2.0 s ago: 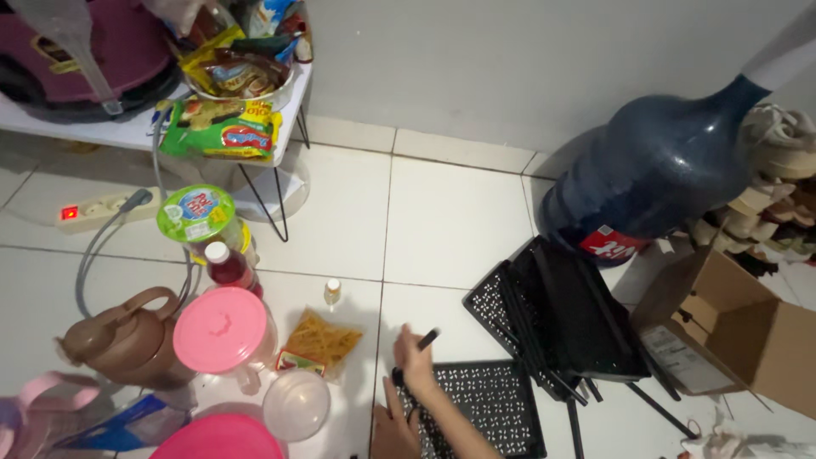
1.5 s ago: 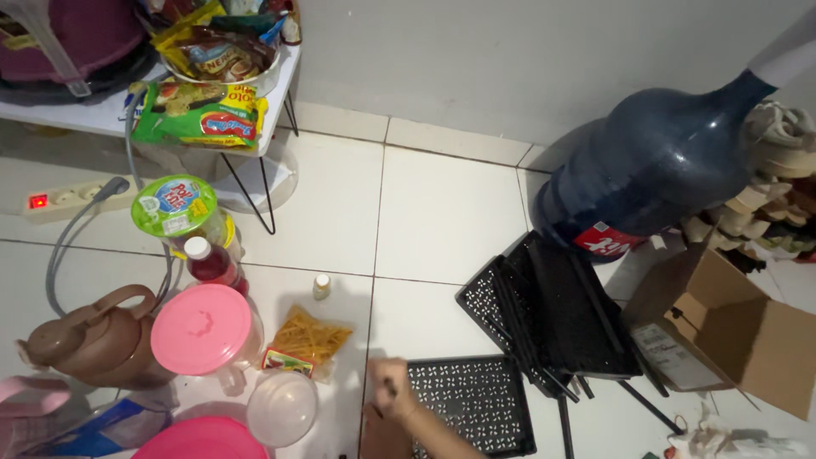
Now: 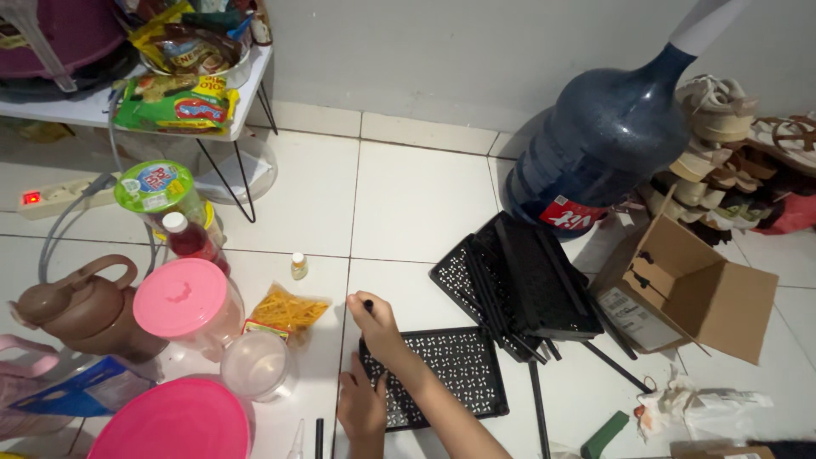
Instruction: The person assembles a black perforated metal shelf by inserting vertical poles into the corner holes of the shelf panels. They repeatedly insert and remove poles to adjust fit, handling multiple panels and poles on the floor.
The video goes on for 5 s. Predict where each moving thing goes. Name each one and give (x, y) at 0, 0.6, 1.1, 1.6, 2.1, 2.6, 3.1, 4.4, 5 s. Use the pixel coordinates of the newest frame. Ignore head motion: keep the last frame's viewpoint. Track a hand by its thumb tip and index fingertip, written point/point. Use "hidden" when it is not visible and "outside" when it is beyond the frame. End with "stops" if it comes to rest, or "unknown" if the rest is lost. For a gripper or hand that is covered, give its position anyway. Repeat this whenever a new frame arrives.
black perforated shelf panel: (436, 377) (433, 371) (433, 371) (433, 371) (417, 370) (377, 287) (411, 273) (396, 267) (398, 323)
black metal pole: (367, 321) (360, 320) (381, 319) (406, 318) (437, 316) (481, 334) (465, 376) hidden (506, 354)
left hand: (384, 374)/(352, 355) (374, 304)/(363, 299) (378, 317)/(379, 325) (388, 317)/(386, 317) (369, 346)/(357, 333) (415, 311)/(410, 298) (458, 353)/(460, 335) (385, 306)/(369, 294) (425, 337)/(412, 342)
right hand: (351, 299)/(356, 322) (347, 281)/(359, 314) (365, 283)/(362, 319) (380, 291)/(376, 317) (515, 274)/(499, 315) (499, 331)/(496, 345) (478, 315)/(460, 326) (458, 316)/(419, 306) (452, 304)/(454, 308)

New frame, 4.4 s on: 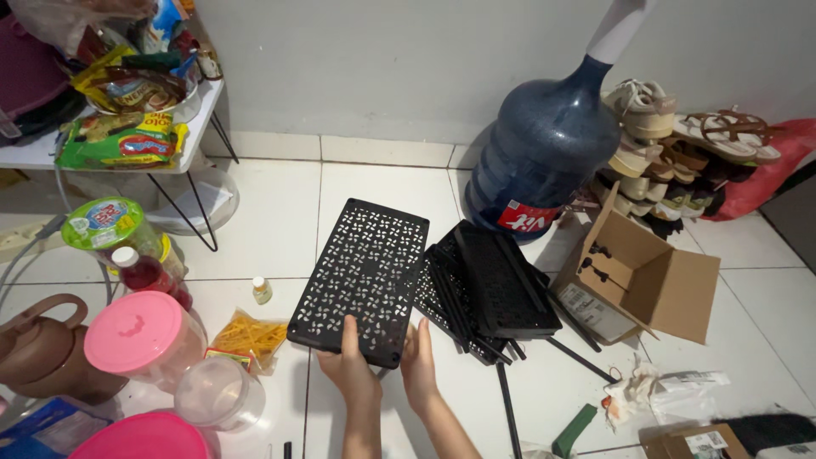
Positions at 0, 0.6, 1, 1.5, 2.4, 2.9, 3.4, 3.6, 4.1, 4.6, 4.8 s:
black perforated shelf panel: (362, 280) (365, 334) (355, 348) (367, 346) (357, 340) (390, 372) (396, 390) (396, 390) (403, 386) stops
black metal pole: hidden (463, 351) (432, 350) (433, 362) (423, 347) (462, 386) (401, 360) (399, 356) (393, 367) stops
left hand: (349, 318)/(334, 309) (387, 344)/(376, 350) (339, 336)/(326, 315) (342, 344)/(333, 326) (335, 340)/(326, 321) (348, 345)/(340, 338) (332, 385)/(318, 372) (342, 361)/(335, 346) (386, 336)/(399, 335) (382, 332)/(395, 339) (385, 335)/(396, 343)
right hand: (423, 321)/(386, 315) (408, 309)/(413, 313) (375, 346)/(394, 342) (366, 354)/(396, 358) (415, 360)/(431, 368) (458, 395)/(467, 404) (397, 343)/(407, 363) (387, 352)/(398, 360) (383, 361)/(384, 348) (378, 385)/(380, 385) (376, 380)/(375, 375)

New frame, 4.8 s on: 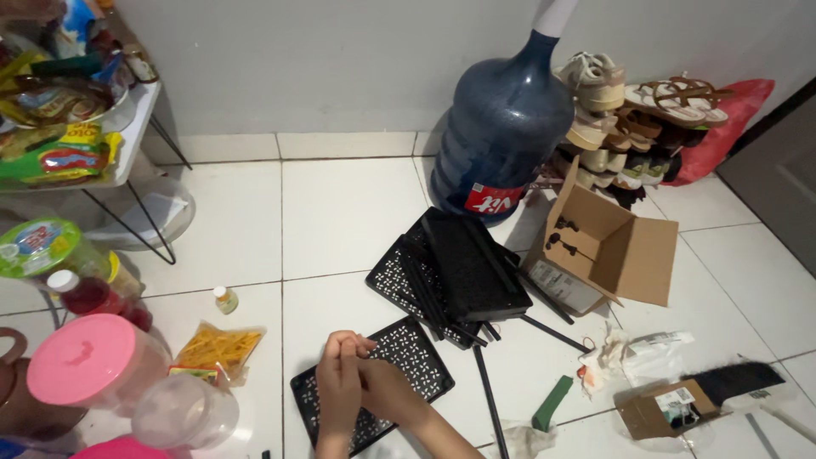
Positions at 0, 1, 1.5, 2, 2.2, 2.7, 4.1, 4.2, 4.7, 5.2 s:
black perforated shelf panel: (374, 388) (387, 385) (389, 385) (383, 382) (379, 377) (379, 363) (379, 363) (378, 360) (385, 374) (375, 369)
black metal pole: (360, 375) (326, 361) (304, 358) (312, 371) (311, 374) (320, 357) (320, 351) (315, 351) (292, 373) (356, 377)
left hand: (348, 338)/(361, 344) (320, 399)/(297, 389) (323, 398)/(302, 389) (316, 395)/(303, 389) (310, 388)/(287, 376) (316, 350)/(313, 350) (313, 339)/(320, 346) (311, 339)/(318, 347) (301, 348)/(309, 360) (316, 344)/(323, 356)
right hand: (343, 384)/(343, 379) (306, 358)/(318, 365) (279, 351)/(296, 368) (294, 352)/(305, 377) (291, 358)/(305, 375) (297, 347)/(311, 369) (306, 356)/(304, 345) (332, 357)/(337, 333) (342, 399)/(344, 357) (354, 357)/(358, 347)

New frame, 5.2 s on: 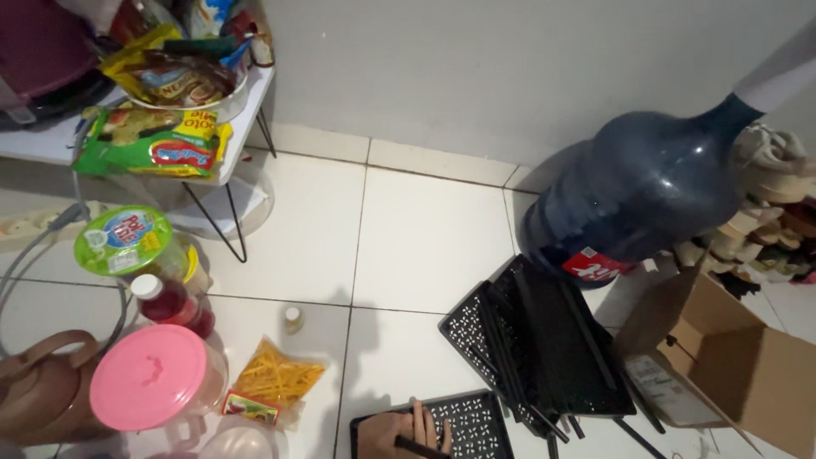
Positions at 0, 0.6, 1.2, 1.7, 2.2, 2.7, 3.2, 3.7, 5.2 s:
black perforated shelf panel: (433, 440) (437, 438) (445, 457) outside outside outside outside outside outside
black metal pole: (413, 448) (360, 413) (370, 408) (355, 415) hidden hidden hidden (372, 443) (364, 416)
left hand: (375, 392)/(379, 407) (368, 392)/(367, 408) (373, 394)/(373, 407) (372, 379)/(373, 390) (380, 379)/(376, 385) (386, 388)/(379, 388) (393, 400)/(381, 394) outside/(346, 427) (365, 452)/(348, 428)
right hand: (411, 415)/(420, 407) (382, 451)/(399, 405) outside/(404, 414) (336, 437)/(374, 335) (266, 455)/(295, 344) (279, 451)/(309, 352) (326, 430)/(340, 383) (342, 410)/(357, 446) (409, 435)/(409, 424)

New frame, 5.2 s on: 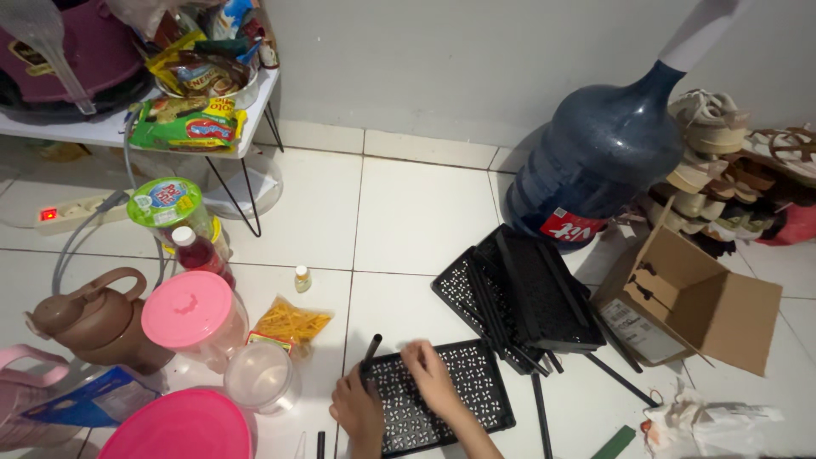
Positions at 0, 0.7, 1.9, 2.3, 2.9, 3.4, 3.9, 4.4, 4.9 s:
black perforated shelf panel: (436, 397) (410, 373) (368, 339) (364, 333) (342, 336) (353, 319) (362, 319) (419, 329) (420, 398)
black metal pole: (370, 354) (429, 407) (437, 389) (451, 374) (449, 387) (455, 349) (464, 364) (386, 258) (348, 352)
left hand: (372, 383)/(357, 364) (364, 356)/(355, 338) (377, 320)/(380, 302) (379, 308)/(385, 290) (386, 302)/(391, 295) (374, 285)/(377, 283) (384, 290)/(387, 288) (354, 290)/(333, 283) (356, 368)/(343, 362)
right hand: (405, 354)/(405, 350) (468, 382)/(434, 343) (423, 363)/(428, 393) (425, 358)/(441, 366) (434, 342)/(441, 380) (435, 337)/(452, 347) (452, 329)/(461, 360) (556, 282)/(519, 287) (490, 377)/(492, 361)

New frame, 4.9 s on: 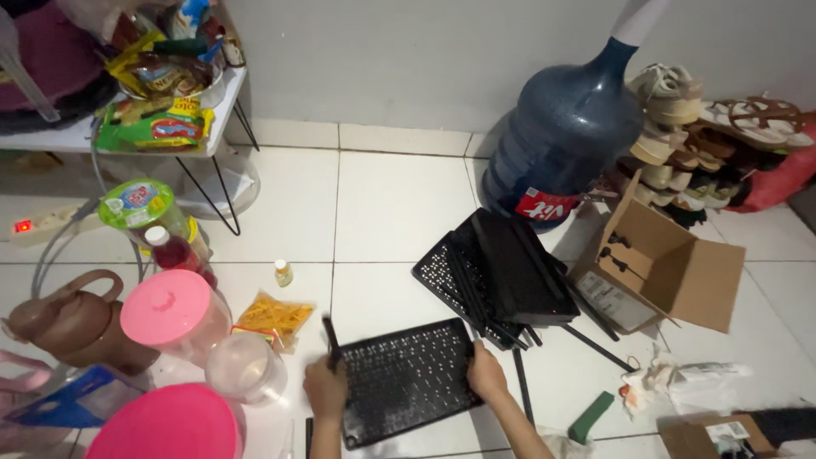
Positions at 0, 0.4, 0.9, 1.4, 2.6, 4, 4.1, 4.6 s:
black perforated shelf panel: (405, 380) (405, 379) (407, 379) (408, 381) (385, 378) (378, 349) (372, 344) (382, 347)
black metal pole: (333, 340) (324, 339) (343, 341) (336, 343) (308, 332) (303, 319) (309, 278) (299, 318)
black metal pole: hidden hidden hidden hidden (446, 349) (451, 304) (448, 303) (444, 293)
left hand: (342, 356)/(329, 351) (337, 325)/(337, 334) (352, 326)/(350, 349) (345, 326)/(344, 353) (450, 348)/(430, 329) (442, 340)/(408, 305) (442, 312)/(415, 287) (447, 279)/(454, 286)
right hand: (473, 356)/(474, 340) (475, 359)/(473, 346) (476, 361)/(473, 343) (474, 358)/(474, 341) (449, 360)/(441, 357) (439, 284)/(440, 308) (437, 282)/(440, 306) (431, 290)/(434, 287)

